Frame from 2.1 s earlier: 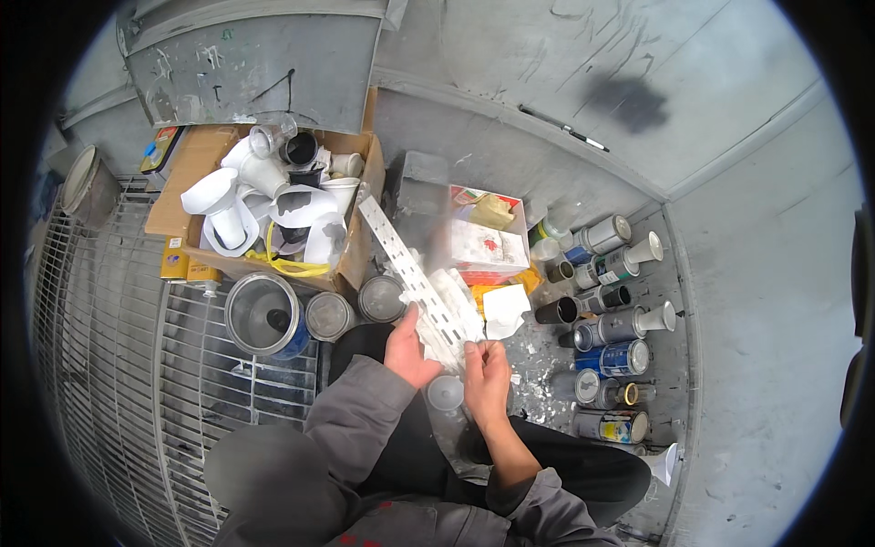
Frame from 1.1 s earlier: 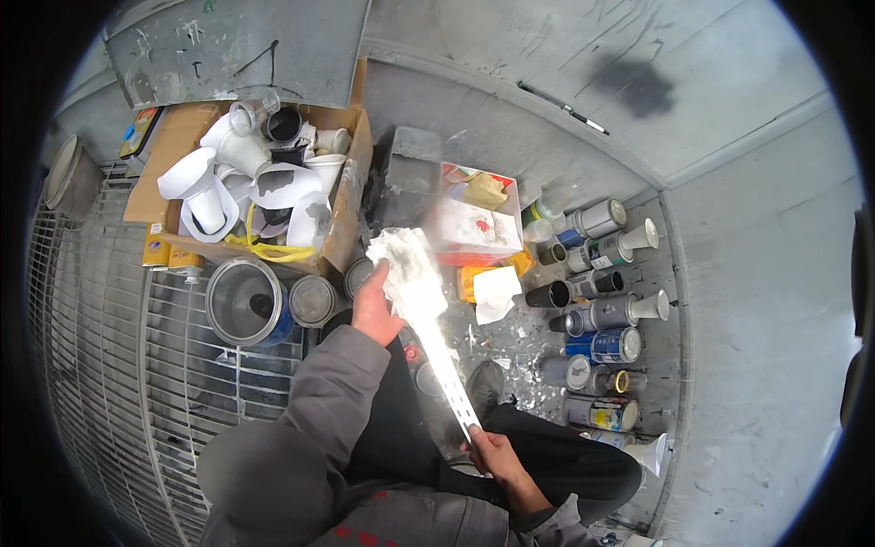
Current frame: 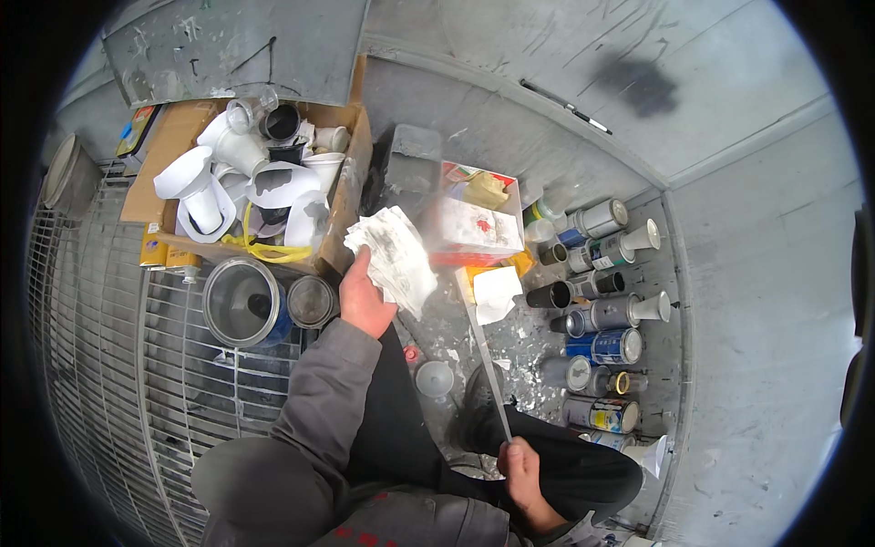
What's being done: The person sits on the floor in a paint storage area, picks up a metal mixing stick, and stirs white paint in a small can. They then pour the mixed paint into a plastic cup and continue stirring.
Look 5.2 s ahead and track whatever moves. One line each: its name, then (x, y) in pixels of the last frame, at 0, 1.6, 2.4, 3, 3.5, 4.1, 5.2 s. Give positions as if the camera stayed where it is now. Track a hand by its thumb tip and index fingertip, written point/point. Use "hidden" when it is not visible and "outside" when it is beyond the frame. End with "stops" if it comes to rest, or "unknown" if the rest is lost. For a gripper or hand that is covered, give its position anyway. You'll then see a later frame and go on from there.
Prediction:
slotted metal mixing stick: (484, 356) (648, 468) outside outside outside outside outside
stained white wiping rag: (396, 260) (426, 279) stops
plastic cup with wide white paper strainer: (647, 454) (647, 454) (647, 454) (647, 454) (647, 454) (647, 454) (630, 422)
left hand: (369, 248)/(395, 236) (404, 281)/(395, 301) (477, 479)/(475, 472) (456, 464)/(452, 458) (497, 531)/(506, 516) outside (620, 451)/(617, 428)
right hand: (504, 442)/(501, 456) outside outside outside outside outside outside

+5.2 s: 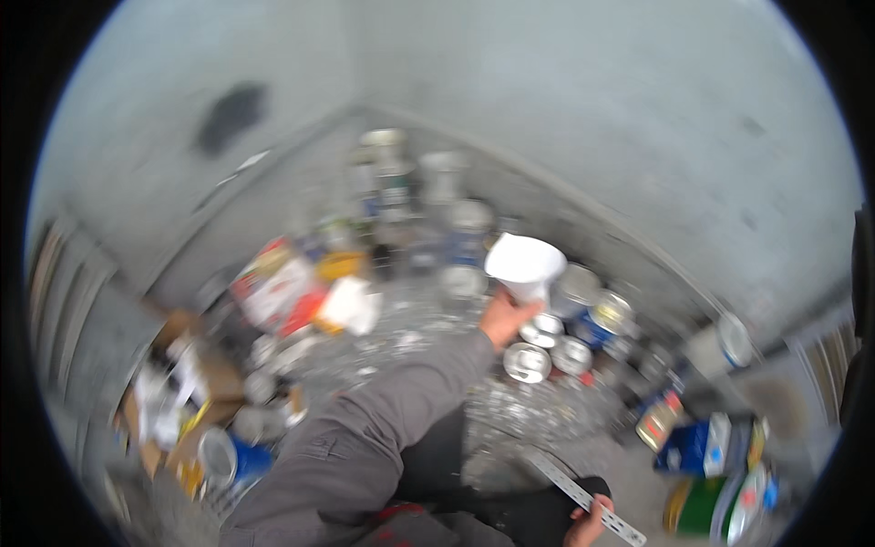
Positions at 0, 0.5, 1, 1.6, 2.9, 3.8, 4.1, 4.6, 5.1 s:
slotted metal mixing stick: (588, 501) (538, 366) (439, 439) (414, 445) (432, 414) (431, 416) (430, 415) (432, 402) (442, 386)
plastic cup with wide white paper strainer: (525, 268) (137, 375) (183, 381) (183, 381) hidden hidden hidden hidden hidden
clear plastic cup: hidden hidden hidden hidden hidden (338, 239) (337, 238) (359, 242) (417, 356)
left hand: (538, 303)/(524, 286) (159, 379)/(155, 380) (189, 387)/(191, 385) (303, 261)/(303, 260) (332, 245)/(332, 246) (332, 241)/(333, 239) (331, 240)/(332, 237) (338, 246)/(343, 235) (379, 354)/(390, 345)
right hand: (597, 500)/(598, 495) (560, 365)/(558, 355) (453, 433)/(450, 422) (400, 438)/(400, 430) (427, 408)/(428, 406) (423, 409)/(426, 406) (422, 409)/(424, 404) (432, 390)/(423, 392) (455, 360)/(437, 351)

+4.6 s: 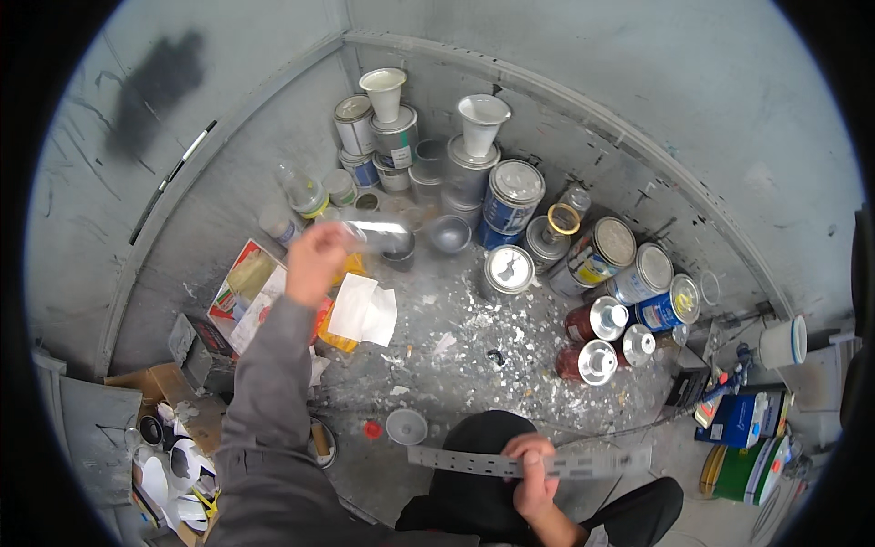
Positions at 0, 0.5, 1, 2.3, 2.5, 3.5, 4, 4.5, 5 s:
slotted metal mixing stick: (530, 466) (548, 453) (554, 465) (537, 434) (532, 429) (522, 428) (522, 424) (520, 433) (522, 437)
clear plastic cup: (369, 235) (512, 423) (518, 446) (509, 428) (510, 421) (465, 436) (458, 439) (473, 434) (476, 439)
left hand: (339, 247)/(343, 229) (461, 436)/(474, 418) (484, 475)/(490, 460) (306, 235)/(304, 221) (235, 270)/(233, 260) (244, 310)/(246, 307) (242, 308)/(244, 304) (249, 320)/(245, 310) (262, 299)/(256, 309)
right hand: (529, 452)/(514, 454) (572, 427)/(529, 402) (555, 440)/(535, 428) (557, 414)/(541, 393) (554, 406)/(541, 388) (510, 427)/(504, 398) (500, 424)/(496, 400) (518, 422)/(512, 395) (523, 428)/(516, 402)

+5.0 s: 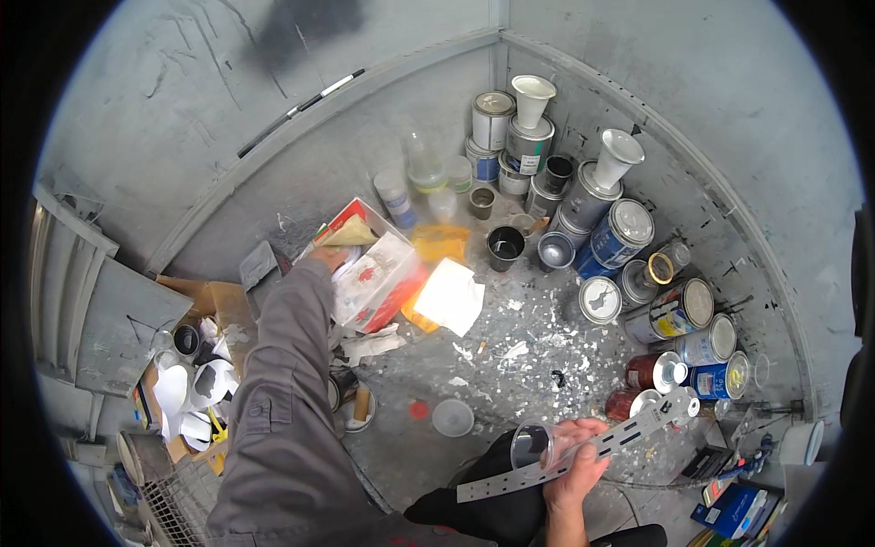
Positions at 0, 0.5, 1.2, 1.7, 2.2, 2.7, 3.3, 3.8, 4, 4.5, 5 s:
slotted metal mixing stick: (581, 454) (579, 452) (580, 454) (576, 468) (576, 475) (545, 456) (553, 470) (556, 469) (560, 471) (557, 464) (669, 503)
clear plastic cup: (537, 446) (537, 442) (537, 445) (534, 461) (538, 468) (522, 462) (537, 491) (531, 484) (552, 472) (557, 466) (675, 500)
white paper cone strainer: hidden hidden hidden (337, 263) (334, 255) (501, 396) (517, 438) (532, 437) (539, 407) (536, 399) (714, 461)
white paper cone strainer: hidden hidden hidden hidden hidden hidden hidden (486, 404) (467, 398) (323, 256) (323, 256)
pale yellow cloth: (350, 232) (350, 235) (349, 220) (366, 244) stops
left hand: (349, 254)/(338, 261) (349, 252)/(336, 259) (336, 249)/(331, 247) (323, 250)/(320, 248) (315, 243)/(312, 244) (469, 395)/(468, 388) (521, 468)/(534, 453) (503, 465)/(503, 457) (430, 432)/(429, 426) (380, 312)/(377, 290) (685, 473)/(713, 486)
right hand: (590, 445)/(582, 421) (588, 442)/(583, 417) (589, 439)/(583, 416) (587, 450)/(580, 429) (585, 452)/(572, 434) (569, 433)/(542, 400) (569, 450)/(529, 430) (571, 448)/(536, 433) (591, 440)/(556, 428) (594, 431)/(559, 419) (705, 480)/(695, 460)

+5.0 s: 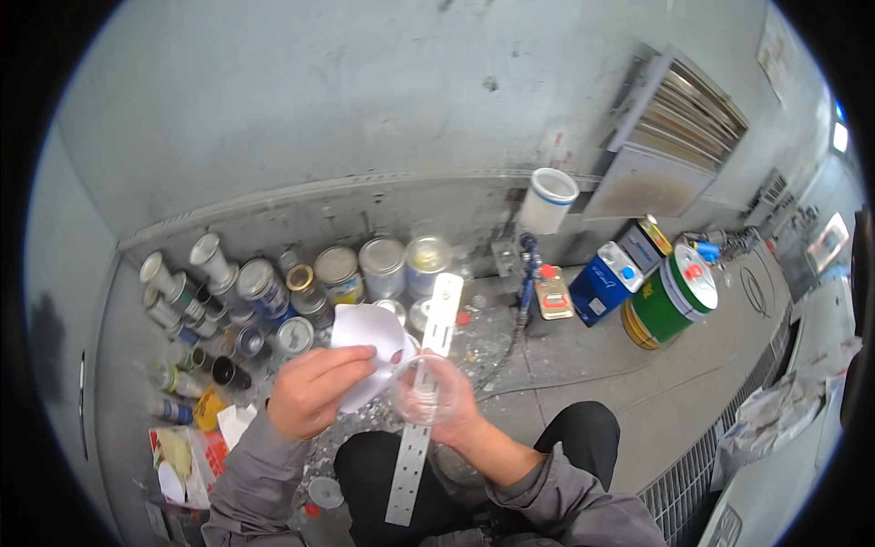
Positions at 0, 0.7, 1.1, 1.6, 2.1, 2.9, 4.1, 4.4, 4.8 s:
slotted metal mixing stick: (424, 397) (544, 334) (558, 320) (560, 323) (487, 413) (454, 382) (447, 407) stops
clear plastic cup: (427, 390) (547, 315) (558, 319) (376, 382) (384, 382) (363, 391) hidden hidden hidden
white paper cone strainer: (369, 353) (556, 136) (554, 173) stops
left hand: (350, 386)/(374, 369) (534, 170)/(545, 159) (572, 339)/(583, 284) (380, 405)/(378, 364) (381, 402)/(385, 377) (363, 407)/(364, 375) (316, 351)/(293, 333) (313, 353)/(291, 336) (303, 344)/(276, 334)
right hand: (429, 353)/(397, 357) (557, 300)/(540, 301) (558, 305)/(537, 311) (558, 298)/(533, 307) (490, 386)/(482, 401) (438, 383)/(437, 389) (427, 416)/(427, 410) stops

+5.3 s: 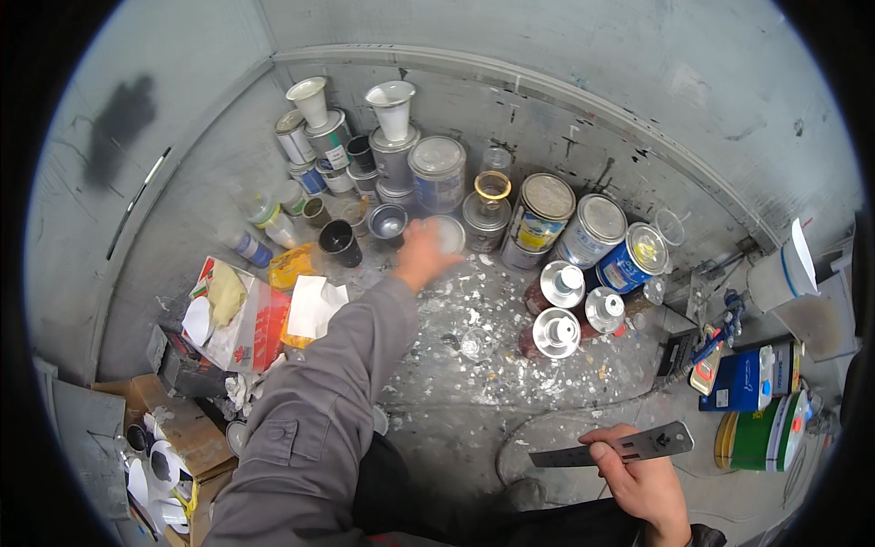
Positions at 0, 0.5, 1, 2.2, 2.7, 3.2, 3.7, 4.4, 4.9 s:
slotted metal mixing stick: (612, 450) (607, 450) (592, 441) (575, 413) (580, 412) (605, 424) (700, 461) (670, 449) (659, 469)
paint-coated white cup with strainer: (391, 109) (391, 109) (391, 109) (397, 122) (327, 137) (256, 133) (279, 104) stops
left hand: (459, 261)/(436, 225) (463, 263)/(441, 216) (454, 232)/(443, 221) (406, 137)/(383, 107) (323, 126)/(329, 120) (276, 127)/(258, 127) (294, 101)/(274, 102) (384, 156)/(399, 121) (400, 162)/(400, 132)
right hand: (594, 447)/(586, 443) (597, 447)/(589, 438) (581, 437)/(577, 430) (564, 410)/(562, 405) (566, 410)/(565, 409) (598, 416)/(597, 422) (697, 452)/(698, 451) (677, 438)/(670, 446) (662, 462)/(657, 467)

